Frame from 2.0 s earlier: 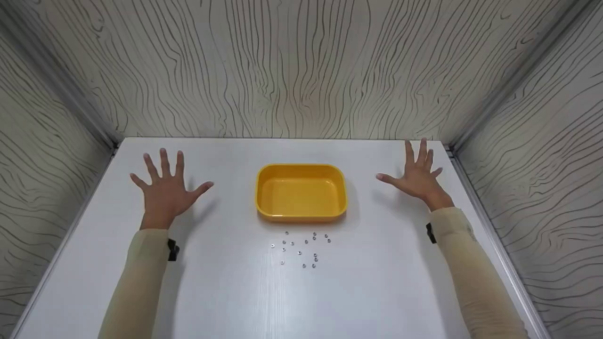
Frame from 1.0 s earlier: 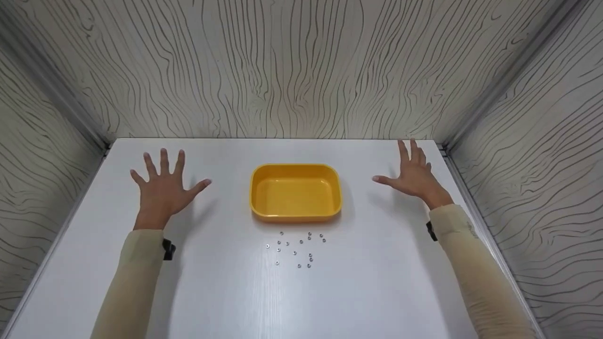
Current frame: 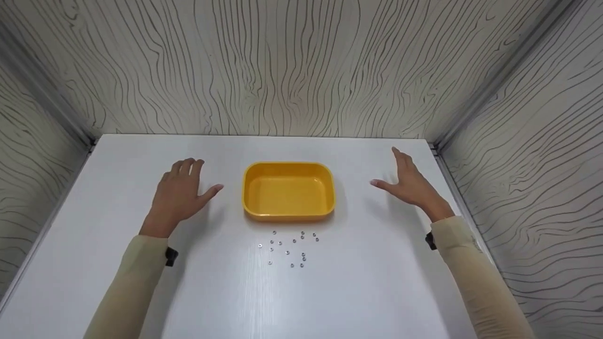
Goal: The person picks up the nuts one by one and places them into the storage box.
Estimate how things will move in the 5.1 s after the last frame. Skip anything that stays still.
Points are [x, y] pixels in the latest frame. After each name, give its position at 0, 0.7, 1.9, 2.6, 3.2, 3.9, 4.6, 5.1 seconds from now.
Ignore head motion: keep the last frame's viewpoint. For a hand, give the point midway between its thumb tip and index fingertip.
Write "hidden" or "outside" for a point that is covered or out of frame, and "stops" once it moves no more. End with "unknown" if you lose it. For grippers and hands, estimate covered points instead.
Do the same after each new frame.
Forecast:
left hand: [220, 182] [247, 199] [265, 216] stops
right hand: [391, 172] [370, 186] [334, 243] [327, 248] [326, 250] [326, 249] [326, 251] [321, 244]

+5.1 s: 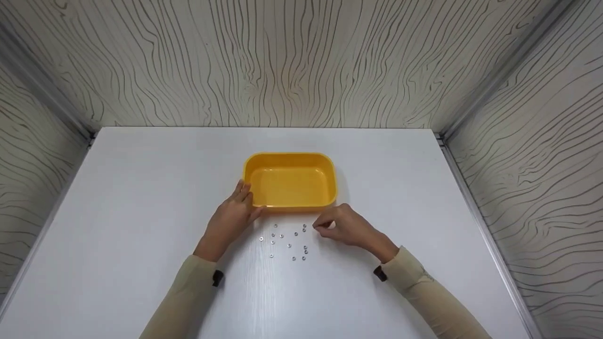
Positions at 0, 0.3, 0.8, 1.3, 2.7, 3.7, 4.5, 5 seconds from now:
small silver nut: [315, 227] [314, 218] [322, 188] [317, 170] [301, 178] stops
right hand: [323, 238] [322, 228] [328, 195] [324, 176] [316, 177] [316, 233] [324, 238] [323, 238]

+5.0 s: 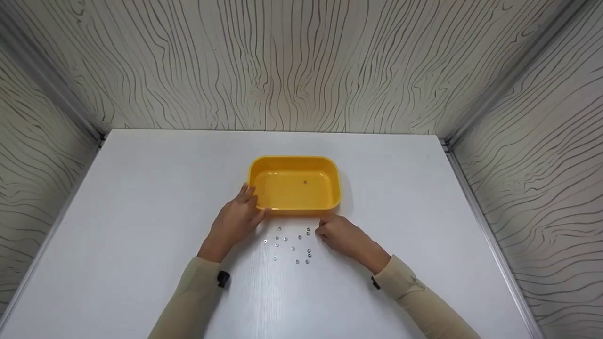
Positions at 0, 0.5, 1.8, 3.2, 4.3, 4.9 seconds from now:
small silver nut: hidden hidden [313, 227] [310, 183] [309, 173] [297, 180]
right hand: [327, 242] [327, 241] [322, 238] [317, 194] [315, 181] [315, 180]

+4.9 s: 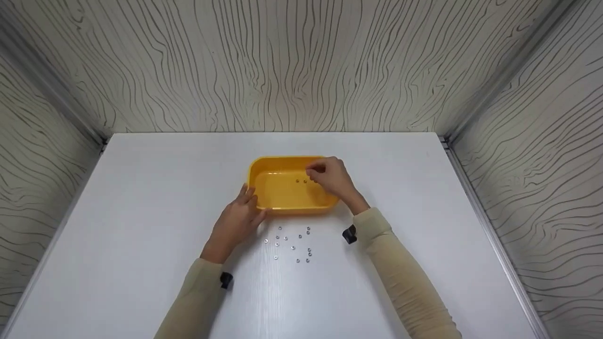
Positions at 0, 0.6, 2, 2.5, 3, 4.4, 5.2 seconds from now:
small silver nut: [308, 229] [308, 229] hidden hidden hidden [313, 217] [314, 173]
right hand: [314, 179] [312, 200] [314, 239] [312, 237] [312, 237] [321, 227] [321, 178]

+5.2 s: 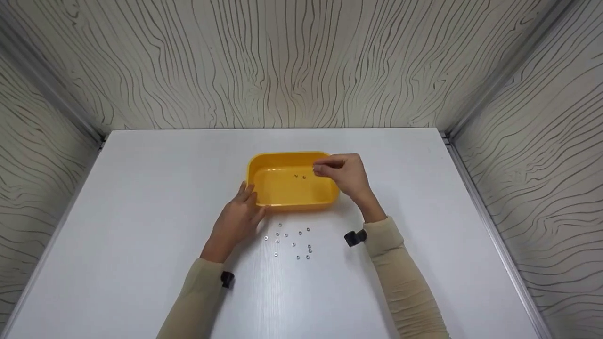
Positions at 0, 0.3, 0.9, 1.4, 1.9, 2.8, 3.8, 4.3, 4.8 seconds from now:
right hand: [322, 175] [321, 171] [324, 173] [325, 177] [310, 217] [313, 241] [316, 248] [316, 242] [311, 237]

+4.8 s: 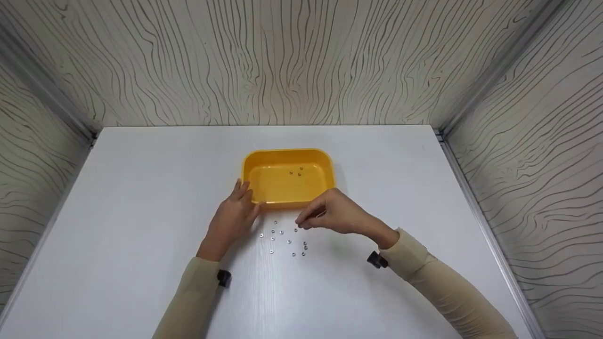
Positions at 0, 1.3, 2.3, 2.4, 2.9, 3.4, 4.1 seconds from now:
small silver nut: [299, 225] [308, 169] [301, 167] stops
right hand: [307, 234] [317, 170] [316, 177] [316, 180] [309, 220] [310, 249] [311, 253]

